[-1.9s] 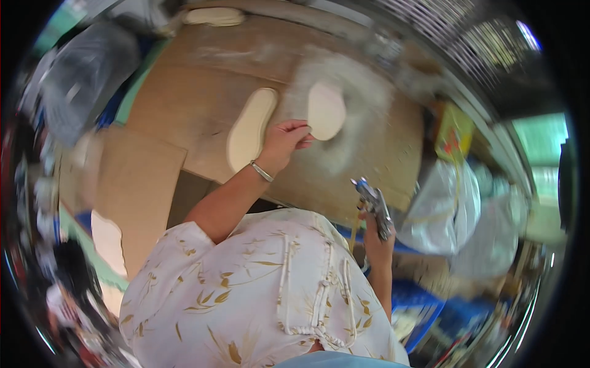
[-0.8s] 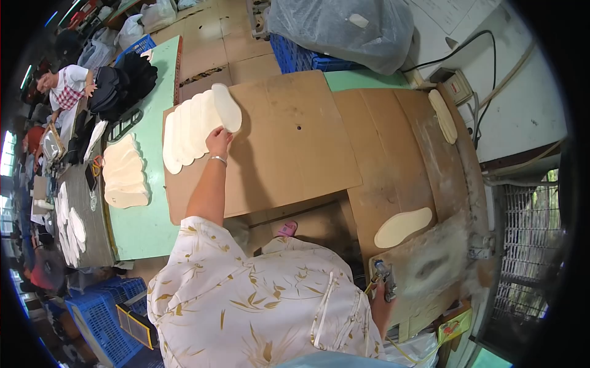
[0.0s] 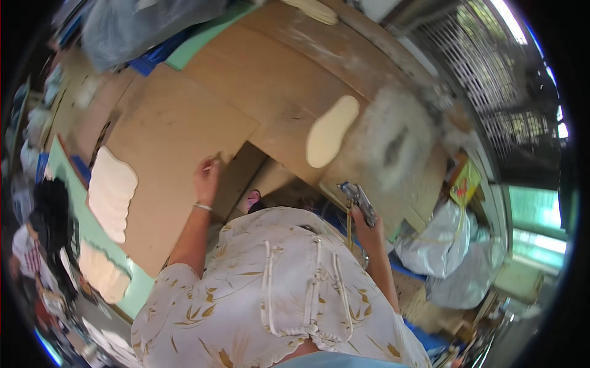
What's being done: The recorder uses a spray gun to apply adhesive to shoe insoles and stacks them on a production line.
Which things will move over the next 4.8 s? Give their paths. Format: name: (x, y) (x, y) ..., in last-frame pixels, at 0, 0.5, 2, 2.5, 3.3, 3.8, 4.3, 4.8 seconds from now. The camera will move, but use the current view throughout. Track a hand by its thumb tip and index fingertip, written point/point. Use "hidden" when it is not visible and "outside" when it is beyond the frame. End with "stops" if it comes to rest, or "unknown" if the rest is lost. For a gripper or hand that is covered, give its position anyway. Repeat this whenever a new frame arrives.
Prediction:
metal spray gun: (360, 202) (396, 223) (438, 193) (439, 196) (429, 207) (427, 211) (425, 214) (416, 219)
cream shoe insole: (331, 131) (336, 129) (393, 152) stops
left hand: (214, 165)/(208, 160) (314, 148)/(306, 137) (372, 171)/(367, 173) (371, 171)/(366, 174) unknown
right hand: (354, 210)/(353, 213) (392, 228)/(388, 231) (433, 195)/(430, 200) (434, 199)/(430, 203) (426, 210)/(424, 213) (422, 214)/(421, 218) (419, 218)/(419, 220) (413, 225)/(414, 226)

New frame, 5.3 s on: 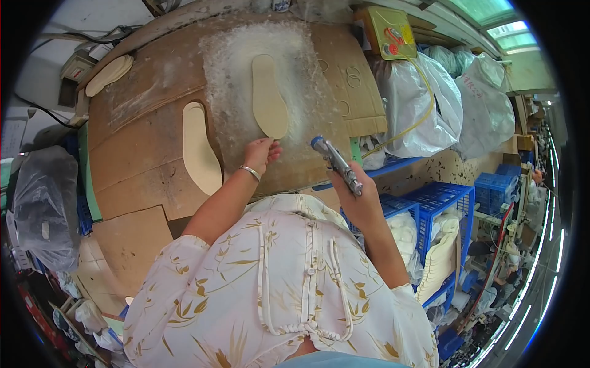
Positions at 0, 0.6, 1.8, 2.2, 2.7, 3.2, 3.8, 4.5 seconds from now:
metal spray gun: (338, 164) (339, 172) (337, 145) (354, 152) (303, 147) (248, 195) (231, 215) (242, 218)
cream shoe insole: (268, 98) (268, 98) (269, 97) (267, 82) (114, 211) (126, 302) (140, 299) (138, 295)
left hand: (272, 139)/(273, 141) (270, 145)/(272, 141) (271, 139)/(273, 138) (265, 109)/(266, 105) (146, 227)/(143, 223) (139, 296)/(138, 295) (161, 290)/(161, 287) (167, 287)/(167, 291)
right hand: (331, 179)/(339, 177) (333, 188)/(341, 185) (333, 160)/(337, 151) (353, 162)/(349, 165) (307, 155)/(307, 160) (252, 201)/(260, 203) (235, 222)/(242, 219) (230, 223)/(237, 218)

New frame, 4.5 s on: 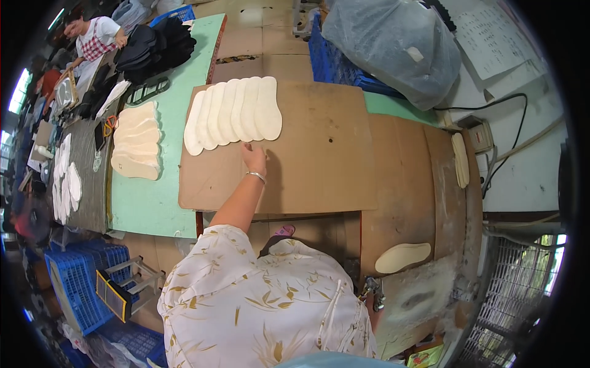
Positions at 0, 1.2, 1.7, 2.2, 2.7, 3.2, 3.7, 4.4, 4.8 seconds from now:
metal spray gun: (375, 292) (383, 334) (380, 350) (420, 335) (421, 334) (414, 337) (408, 339) (400, 341) (397, 343)
cream shoe insole: (402, 258) (420, 259) (412, 281) stops
left hand: (260, 145)/(251, 142) (410, 259)/(411, 254) (396, 284)/(395, 281) (390, 286)/(386, 286) (388, 287)/(385, 287) stops
right hand: (372, 282)/(369, 283) (379, 337)/(375, 338) (377, 351)/(373, 350) (417, 334)/(414, 335) (417, 334)/(413, 335) (411, 337)/(407, 338) (405, 339)/(402, 341) (396, 342)/(394, 344) (394, 344)/(392, 345)

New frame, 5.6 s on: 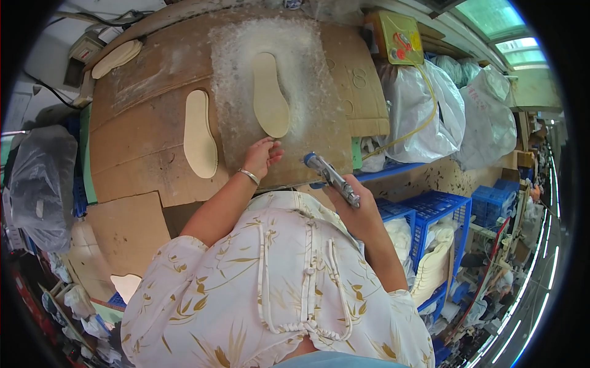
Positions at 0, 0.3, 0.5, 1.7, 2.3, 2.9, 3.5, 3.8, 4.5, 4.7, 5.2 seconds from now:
metal spray gun: (333, 178) (334, 181) (339, 185) (348, 142) (273, 155) (240, 200) (259, 191) (285, 182) (339, 159) (352, 163) (358, 150)
cream shoe insole: (269, 96) (269, 96) (269, 96) (224, 76) (106, 251) (123, 271) stops
cream shoe insole: (199, 134) (199, 134) (199, 134) (199, 134) (199, 134) (199, 134) (199, 134) (199, 134) (222, 108) (260, 75) (276, 91)
left hand: (272, 144)/(272, 139) (271, 146)/(272, 140) (271, 146)/(272, 139) (217, 107)/(213, 107) (116, 262)/(117, 265) (139, 269)/(141, 268) (154, 241)/(155, 239) (203, 168)/(194, 164) (218, 133)/(215, 130) (257, 106)/(254, 103) (278, 129)/(278, 132)
right hand: (331, 191)/(338, 188) (332, 195)/(338, 192) (334, 198)/(340, 195) (347, 156)/(343, 154) (276, 172)/(280, 174) (244, 210)/(249, 203) (260, 202)/(267, 202) (284, 194)/(286, 193) (339, 170)/(340, 170) (350, 174)/(350, 174) (353, 163)/(354, 159)

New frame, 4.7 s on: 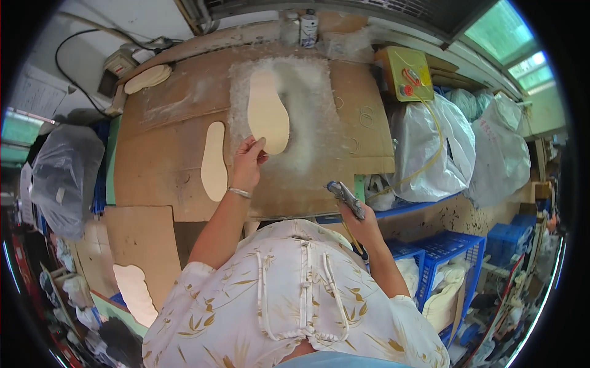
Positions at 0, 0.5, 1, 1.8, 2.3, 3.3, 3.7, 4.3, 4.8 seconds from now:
metal spray gun: (347, 199) (347, 186) (329, 150) (327, 162) (325, 172) (333, 182) (325, 194) (322, 205) (330, 207)
cream shoe insole: (267, 112) (285, 127) stops
left hand: (262, 140)/(260, 137) (285, 163)/(285, 166) (286, 164)/(286, 167) (284, 164)/(287, 168) (284, 165)/(287, 168) (285, 166)/(287, 169) (283, 166)/(287, 169) (283, 169)/(286, 168) (282, 171)/(285, 168)
right hand: (344, 208)/(345, 209) (341, 198)/(344, 194) (319, 162)/(327, 164) (318, 174)/(327, 175) (318, 184)/(326, 184) (325, 195)/(332, 194) (322, 205)/(330, 203) (318, 216)/(326, 214) (324, 218)/(332, 217)

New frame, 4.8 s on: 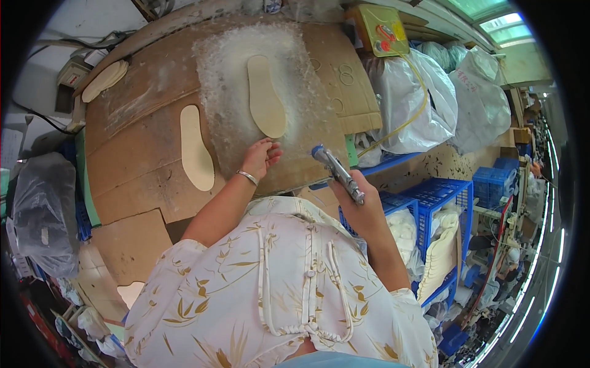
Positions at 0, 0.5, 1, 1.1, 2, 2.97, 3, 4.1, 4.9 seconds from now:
metal spray gun: (338, 173) (335, 178) (334, 168) (333, 157) (346, 137) (253, 200) (251, 202) (270, 195) (325, 169)
cream shoe insole: (265, 97) (265, 97) (265, 97) (265, 97) (216, 77) (110, 287) (113, 284) (129, 280) (129, 280)
cream shoe insole: (195, 148) (195, 148) (195, 148) (195, 148) (195, 148) (195, 148) (195, 148) (195, 148) (205, 123)
left hand: (269, 144)/(271, 140) (270, 147)/(271, 141) (270, 145)/(270, 140) (271, 143)/(271, 140) (202, 102)/(203, 97) (117, 285)/(117, 286) (122, 285)/(121, 285) (162, 236)/(162, 235) (195, 139)/(193, 141)
right hand: (334, 186)/(342, 183) (330, 194)/(337, 190) (331, 181)/(338, 180) (329, 170)/(335, 169) (346, 151)/(344, 150) (260, 208)/(264, 205) (257, 211)/(262, 208) (272, 208)/(278, 206) (325, 180)/(328, 179)

